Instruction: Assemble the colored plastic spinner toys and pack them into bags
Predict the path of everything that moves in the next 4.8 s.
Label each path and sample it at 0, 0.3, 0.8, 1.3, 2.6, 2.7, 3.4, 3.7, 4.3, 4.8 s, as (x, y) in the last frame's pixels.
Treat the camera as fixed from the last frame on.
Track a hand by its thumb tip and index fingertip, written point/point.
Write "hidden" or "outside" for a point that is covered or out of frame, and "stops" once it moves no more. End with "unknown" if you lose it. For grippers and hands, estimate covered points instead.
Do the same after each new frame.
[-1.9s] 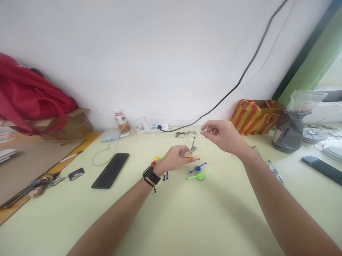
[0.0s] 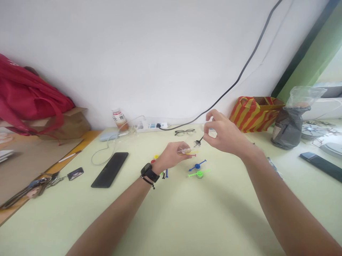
clear plastic bag of spinners: (187, 152) (188, 152) (193, 154) (193, 148) (186, 151) (186, 152) (190, 153) (191, 152) (190, 151) (184, 151)
assembled black spinner: (198, 142) (196, 150) (199, 151) (197, 145) (188, 148) (188, 148) (192, 152) (194, 151) (193, 150) (188, 149)
assembled blue spinner: (197, 166) (197, 166) (197, 166) (197, 166) (197, 166) (197, 167) (200, 128) (190, 141) (185, 150) (179, 150)
left hand: (195, 157)/(192, 151) (196, 156)/(192, 151) (194, 163)/(192, 148) (195, 157)/(195, 149) (189, 156)/(185, 148) (189, 156)/(185, 150) (193, 161)/(189, 157) (195, 159)/(187, 158) (196, 156)/(194, 154) (193, 153)/(187, 155)
right hand: (206, 135)/(209, 139) (199, 138)/(205, 145) (203, 139)/(203, 142) (204, 130)/(201, 133) (208, 167)/(204, 164) (207, 168)/(204, 166) (209, 123)/(208, 122) (198, 133)/(196, 135) (193, 135)/(199, 147) (195, 144)/(197, 146)

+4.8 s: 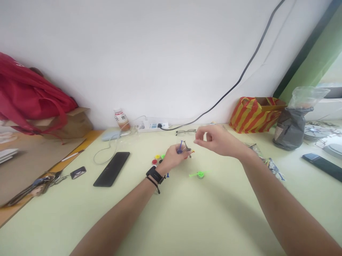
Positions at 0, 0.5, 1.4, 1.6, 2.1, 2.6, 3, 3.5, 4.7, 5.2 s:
clear plastic bag of spinners: (185, 151) (185, 149) (184, 152) (185, 152) (185, 152) (185, 154) (181, 152) (181, 146) (191, 194) (188, 192)
assembled black spinner: (188, 149) (188, 149) (189, 153) (190, 153) (190, 154) (190, 155) (188, 153) (186, 150) (199, 196) (194, 195)
assembled blue spinner: (180, 150) (181, 149) (179, 154) (180, 154) (180, 155) (180, 157) (176, 154) (173, 147) (183, 195) (180, 194)
assembled green spinner: (201, 174) (200, 176) (200, 128) (190, 132) (183, 141) (184, 152) (182, 151) (181, 146) (191, 190) (188, 187)
left hand: (193, 153)/(187, 155) (193, 153)/(190, 146) (186, 146)/(185, 137) (186, 146)/(185, 134) (187, 147)/(187, 136) (186, 148)/(183, 148) (184, 144)/(183, 146) (182, 132)/(178, 120) (187, 171)/(185, 169) (177, 163)/(182, 166)
right hand: (195, 144)/(197, 146) (200, 174)/(191, 176) (210, 126)/(210, 125) (201, 130)/(200, 131) (191, 139)/(186, 140) (194, 144)/(193, 149) (189, 151)/(186, 149) (192, 131)/(199, 112) (198, 169)/(195, 170) (200, 167)/(195, 171)

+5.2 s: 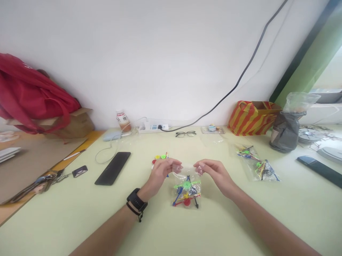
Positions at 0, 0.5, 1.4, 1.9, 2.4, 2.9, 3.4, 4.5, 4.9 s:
clear plastic bag of spinners: (187, 190) (188, 190) (187, 185) (186, 184) (186, 182) (186, 182) (186, 181) (185, 193) (186, 193)
assembled black spinner: (193, 192) (194, 193) (194, 187) (193, 186) (192, 184) (192, 183) (192, 181) (191, 195) (193, 195)
assembled blue spinner: (180, 191) (181, 191) (180, 187) (180, 185) (180, 183) (180, 182) (180, 181) (179, 193) (180, 193)
assembled green spinner: (188, 185) (188, 186) (187, 180) (187, 180) (186, 178) (186, 176) (187, 176) (186, 186) (187, 186)
left hand: (177, 162)/(181, 165) (182, 168)/(181, 166) (180, 167)/(180, 167) (179, 168)/(180, 166) (180, 167)/(180, 166) (180, 167)/(180, 166) (179, 169)/(180, 168) (185, 178)/(182, 179) (185, 176)/(181, 180)
right hand: (199, 166)/(195, 170) (196, 167)/(195, 167) (197, 167)/(197, 167) (199, 168)/(195, 168) (197, 168)/(197, 169) (197, 167)/(195, 168) (199, 168)/(195, 170) (193, 179)/(191, 181) (193, 176)/(194, 179)

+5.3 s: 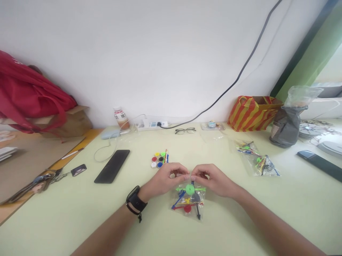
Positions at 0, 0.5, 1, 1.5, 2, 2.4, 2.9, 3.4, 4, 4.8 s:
clear plastic bag of spinners: (189, 198) (191, 202) (198, 163) (216, 144) (226, 144) stops
assembled black spinner: (196, 198) (199, 203) (204, 164) hidden hidden hidden hidden hidden hidden hidden
assembled blue spinner: (181, 194) (184, 198) (193, 163) hidden hidden hidden hidden hidden hidden hidden
assembled green spinner: (190, 189) (192, 193) (199, 161) hidden hidden hidden hidden hidden hidden hidden
black spinner disc: (161, 159) (161, 159) (165, 161) (169, 162) (174, 164) (179, 164) (179, 164) (179, 164) (179, 164) (174, 162)
red spinner disc: (154, 159) (154, 159) hidden hidden hidden (170, 164) hidden hidden (168, 159) hidden
yellow spinner disc: (157, 154) (157, 154) hidden hidden hidden (171, 160) (174, 157) stops
green spinner disc: (162, 154) (162, 154) (168, 156) (173, 158) (178, 160) (181, 158) stops
blue spinner disc: (160, 164) (160, 164) (160, 164) (161, 165) (172, 169) (176, 171) (177, 168) (177, 168) (175, 166) (172, 162)
white spinner disc: (153, 164) (153, 164) hidden hidden hidden (166, 169) (168, 169) (169, 170) hidden hidden
black spinner stick: hidden hidden hidden hidden (178, 172) (187, 176) (189, 169) (189, 170) (191, 170) (193, 169)
blue spinner stick: (168, 159) (168, 159) (168, 159) (167, 162) (181, 169) (191, 174) (192, 169) (194, 167) (193, 168) (192, 171)
red spinner stick: (166, 156) (166, 156) (171, 159) (176, 163) (181, 166) (192, 168) (194, 168) (196, 168) (197, 168) hidden
yellow spinner stick: hidden hidden hidden (165, 161) (180, 168) (190, 172) (191, 168) (193, 165) (193, 165) (190, 169)
green spinner stick: hidden hidden hidden (164, 163) (177, 171) (187, 174) (189, 171) (192, 162) stops
left hand: (190, 177)/(190, 180) (189, 183)/(183, 185) (174, 158)/(168, 165) (171, 166)/(168, 152) (177, 167)/(181, 153) (173, 166)/(178, 158) (179, 170)/(180, 168) (179, 171)/(181, 169) (179, 170)/(184, 162) (176, 165)/(178, 163)
right hand: (191, 179)/(194, 184) (196, 186)/(201, 188) (211, 154)/(211, 156) (212, 156)/(209, 156) (196, 172)/(191, 158) (195, 174)/(188, 169) (200, 167)/(195, 170) (205, 162)/(201, 162) (198, 169)/(195, 170) (197, 170)/(193, 171)

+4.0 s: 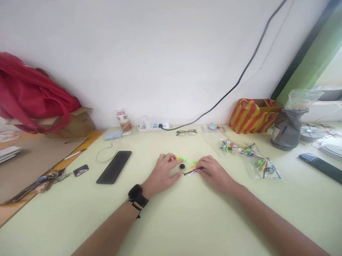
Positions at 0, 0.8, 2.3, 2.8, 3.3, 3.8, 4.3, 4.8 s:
black spinner disc: (182, 166) (176, 163) (186, 173) (186, 173) (186, 174) (186, 175) (184, 171) (184, 170)
blue spinner disc: (176, 167) (173, 163) (175, 158) stops
black spinner stick: (192, 171) (195, 170) (201, 168) (200, 161) (206, 162) stops
red spinner stick: (198, 169) hidden (198, 160) (202, 163) (204, 164) (205, 160) (203, 163) (202, 163)
yellow spinner stick: (194, 166) (191, 170) hidden (197, 163) (199, 160) (194, 164) stops
left hand: (180, 172)/(185, 163) (178, 166)/(179, 164) (189, 178)/(190, 172) (188, 178)/(190, 172) (188, 180)/(190, 174) (187, 180)/(190, 174) (184, 175)/(188, 170) (184, 174)/(188, 168)
right hand: (199, 171)/(196, 171) (198, 171)/(194, 172) (203, 169)/(202, 172) (204, 164)/(201, 161) (206, 164)/(204, 165) (209, 159)/(207, 162) (209, 161)/(207, 162) (205, 161)/(202, 160)

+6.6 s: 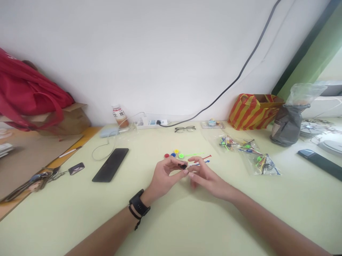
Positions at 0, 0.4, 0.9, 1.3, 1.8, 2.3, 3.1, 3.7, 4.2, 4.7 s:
black spinner disc: (184, 166) (186, 170) (190, 173) (189, 168) (189, 168) (189, 168) (188, 167) (188, 168) (184, 171) (184, 172)
black spinner stick: (187, 167) (184, 173) (190, 177) (191, 170) (190, 169) (190, 170) (189, 169) (190, 168) (186, 172) (186, 173)
left hand: (189, 173)/(184, 168) (189, 176)/(185, 172) (192, 178)/(190, 176) (189, 171)/(188, 165) (190, 172)/(188, 166) (189, 172)/(188, 166) (188, 169)/(187, 164) (187, 168)/(187, 164) (185, 167)/(181, 174) (186, 169)/(183, 173)
right hand: (191, 172)/(189, 164) (195, 165)/(192, 163) (196, 164)/(192, 160) (199, 166)/(195, 155) (194, 168)/(198, 173) (196, 169)/(193, 164) (199, 168)/(196, 150) (200, 171)/(197, 151) (198, 176)/(191, 159) (197, 174)/(205, 185)

